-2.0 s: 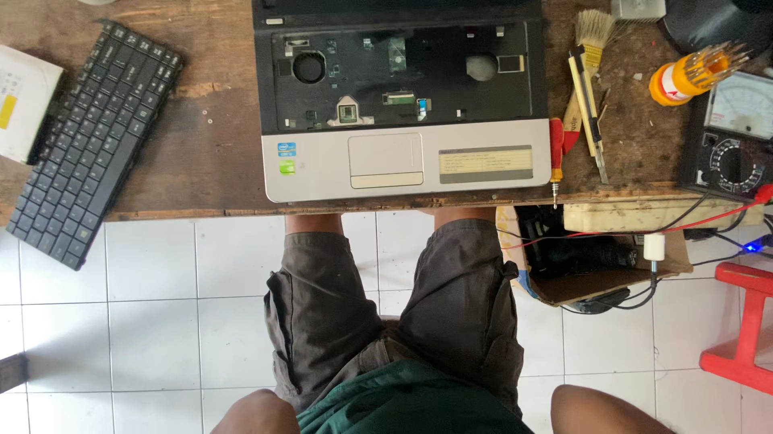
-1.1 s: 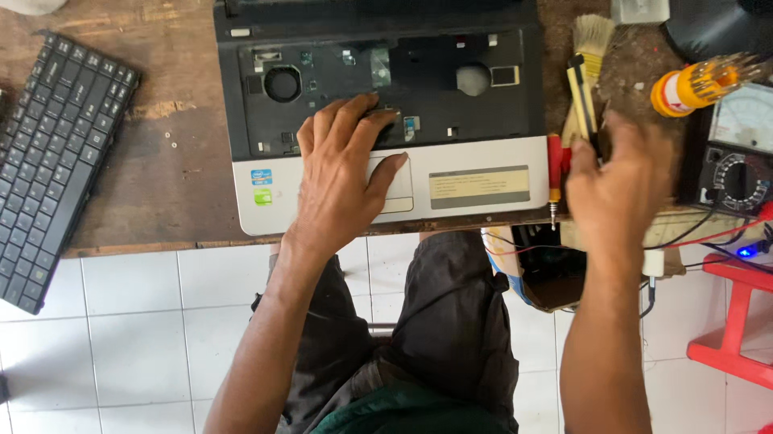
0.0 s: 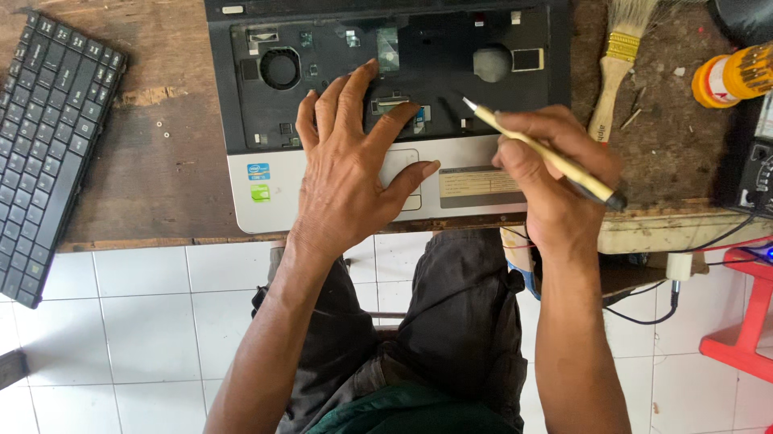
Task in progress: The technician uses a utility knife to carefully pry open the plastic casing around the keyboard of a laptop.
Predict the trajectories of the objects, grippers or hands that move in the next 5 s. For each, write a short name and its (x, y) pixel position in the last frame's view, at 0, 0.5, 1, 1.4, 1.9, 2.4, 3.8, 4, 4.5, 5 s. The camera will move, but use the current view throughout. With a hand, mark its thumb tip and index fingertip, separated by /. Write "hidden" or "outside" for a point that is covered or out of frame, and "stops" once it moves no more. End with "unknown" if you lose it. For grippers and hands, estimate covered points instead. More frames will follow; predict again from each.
yellow utility knife: (546, 154) (522, 180) (510, 179) stops
left hand: (437, 162)/(415, 106) (440, 163)/(414, 107) (441, 163)/(419, 110) (442, 164)/(421, 120) stops
right hand: (507, 145)/(502, 123) (491, 165)/(490, 139) (479, 168)/(480, 145) (477, 171)/(478, 146) (481, 168)/(482, 145) stops

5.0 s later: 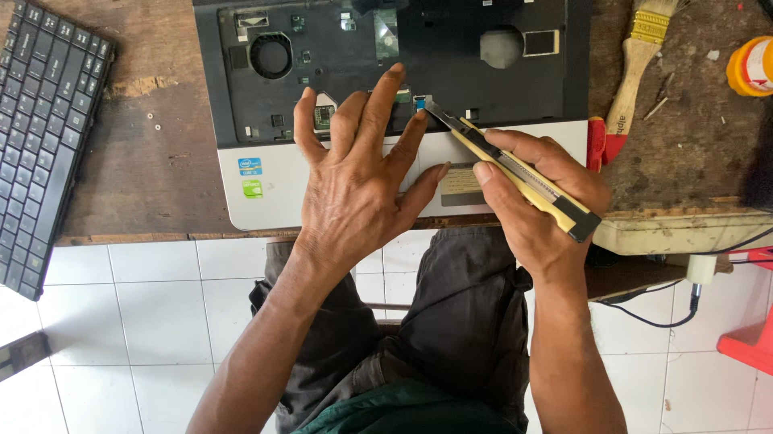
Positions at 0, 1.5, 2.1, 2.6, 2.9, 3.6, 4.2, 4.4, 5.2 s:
yellow utility knife: (522, 175) (526, 172) (519, 170) (540, 161) (538, 154) (523, 171) (515, 173) (516, 172) (525, 169)
right hand: (484, 163)/(491, 134) (493, 164)/(499, 134) (485, 165)/(488, 133) (519, 140)/(512, 138) (510, 136)/(507, 128) (490, 162)/(493, 139) (483, 161)/(482, 145) (483, 160)/(483, 145) (494, 157)/(496, 138)

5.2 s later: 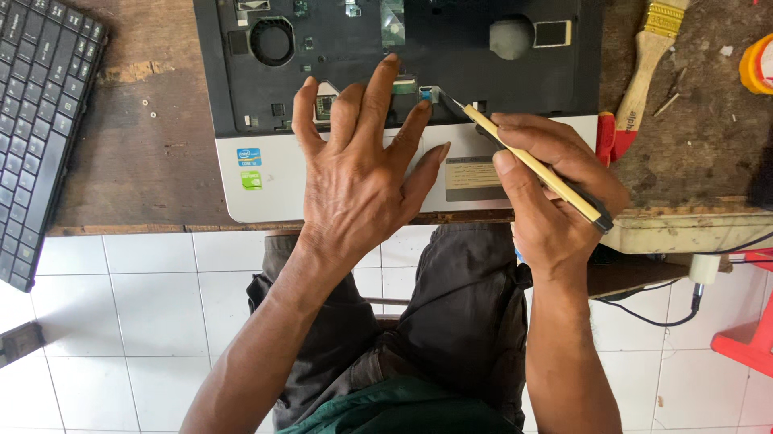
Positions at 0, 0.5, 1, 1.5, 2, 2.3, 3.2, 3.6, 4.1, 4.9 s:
yellow utility knife: (534, 165) (570, 153) (580, 128) (448, 93) (436, 94) (436, 97) (456, 105) (459, 102) (459, 106) (446, 120)
left hand: (448, 150)/(425, 104) (445, 148)/(417, 116) (434, 145)/(412, 112) (400, 123)/(394, 94) (402, 126)/(391, 91) (402, 128)/(390, 101) (417, 132)/(416, 123) (427, 137)/(423, 110) (429, 134)/(417, 115) (426, 136)/(408, 149)
right hand: (502, 152)/(505, 132) (546, 147)/(541, 125) (539, 126)/(537, 106) (433, 94)/(447, 87) (423, 100)/(443, 90) (427, 95)/(445, 94) (479, 96)/(450, 80) (485, 100)/(451, 77) (487, 114)/(450, 79) (477, 116)/(429, 87)

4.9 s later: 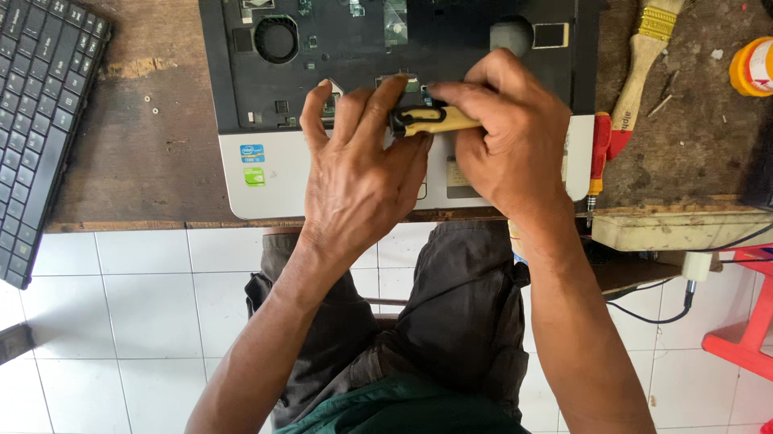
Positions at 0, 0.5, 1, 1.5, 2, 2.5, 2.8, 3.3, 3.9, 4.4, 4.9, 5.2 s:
yellow utility knife: (447, 118) (480, 103) (514, 96) (511, 94) (516, 95) (526, 91) (533, 87) (539, 88) (554, 92) (554, 90) (689, 52) (689, 70)
left hand: (428, 133)/(410, 146) (417, 131)/(412, 96) (436, 136)/(425, 89) (441, 131)/(425, 89) (431, 128)/(416, 89) (421, 126)/(411, 84) (422, 128)/(411, 87) (440, 129)/(427, 92) (427, 136)/(422, 108) (431, 134)/(423, 102) (313, 146)/(261, 89) (253, 180)/(215, 140)
right hand: (477, 115)/(431, 85) (480, 78)/(473, 52) (519, 67)/(511, 51) (513, 67)/(511, 51) (516, 69)/(515, 51) (525, 66)/(524, 47) (527, 70)/(526, 48) (530, 64)/(529, 50) (550, 53)/(541, 54) (555, 55)/(542, 58) (661, 83)/(702, 49) (664, 105)/(709, 59)

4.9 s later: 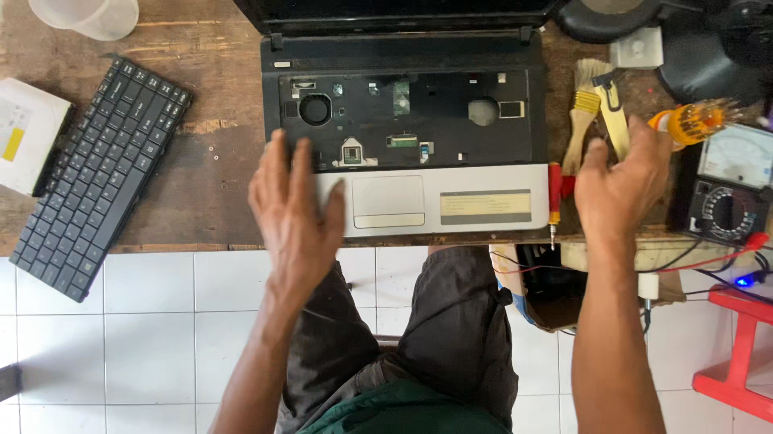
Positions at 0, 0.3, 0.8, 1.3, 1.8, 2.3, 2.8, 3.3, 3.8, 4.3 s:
black and silver laptop: (405, 139) (405, 139) (405, 139) (406, 139) (398, 158) stops
left hand: (341, 182)/(307, 140) (294, 206)/(266, 177) (287, 217)/(269, 199) (298, 168)/(265, 139) (281, 180)/(264, 161) (361, 187)/(336, 154) (358, 185)/(334, 147) (410, 171)/(391, 115) (372, 177)/(359, 136) (216, 195)/(198, 169)
right hand: (600, 141)/(623, 119) (602, 157)/(626, 126) (557, 222)/(553, 197) (512, 161)/(529, 132) (493, 154)/(511, 123) (494, 154)/(502, 126) (487, 166)/(499, 138) (447, 170)/(467, 128) stops

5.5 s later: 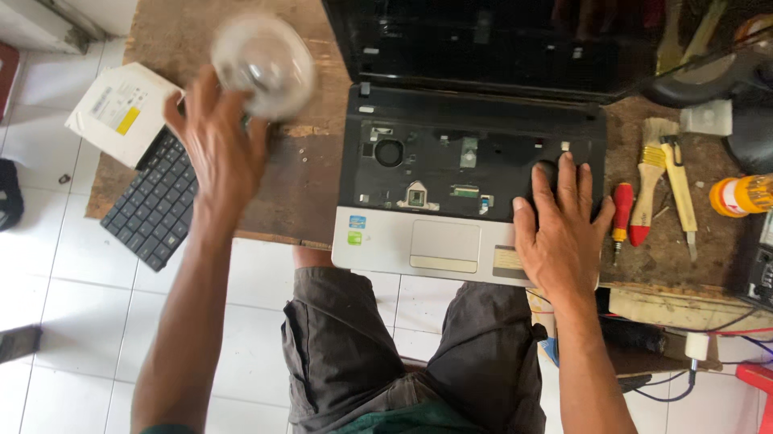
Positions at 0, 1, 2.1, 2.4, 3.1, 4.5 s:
clear plastic cup: (263, 66) (288, 173) (284, 157) (272, 150) (283, 157) (240, 66)
bunch of small screws: (258, 77) (297, 181) (287, 156) (274, 155) hidden (302, 175)
left hand: (260, 115)/(249, 99) (295, 216)/(268, 178) (273, 192)/(261, 168) (256, 181)/(250, 179) (254, 189)/(247, 187) (284, 167)/(292, 161)

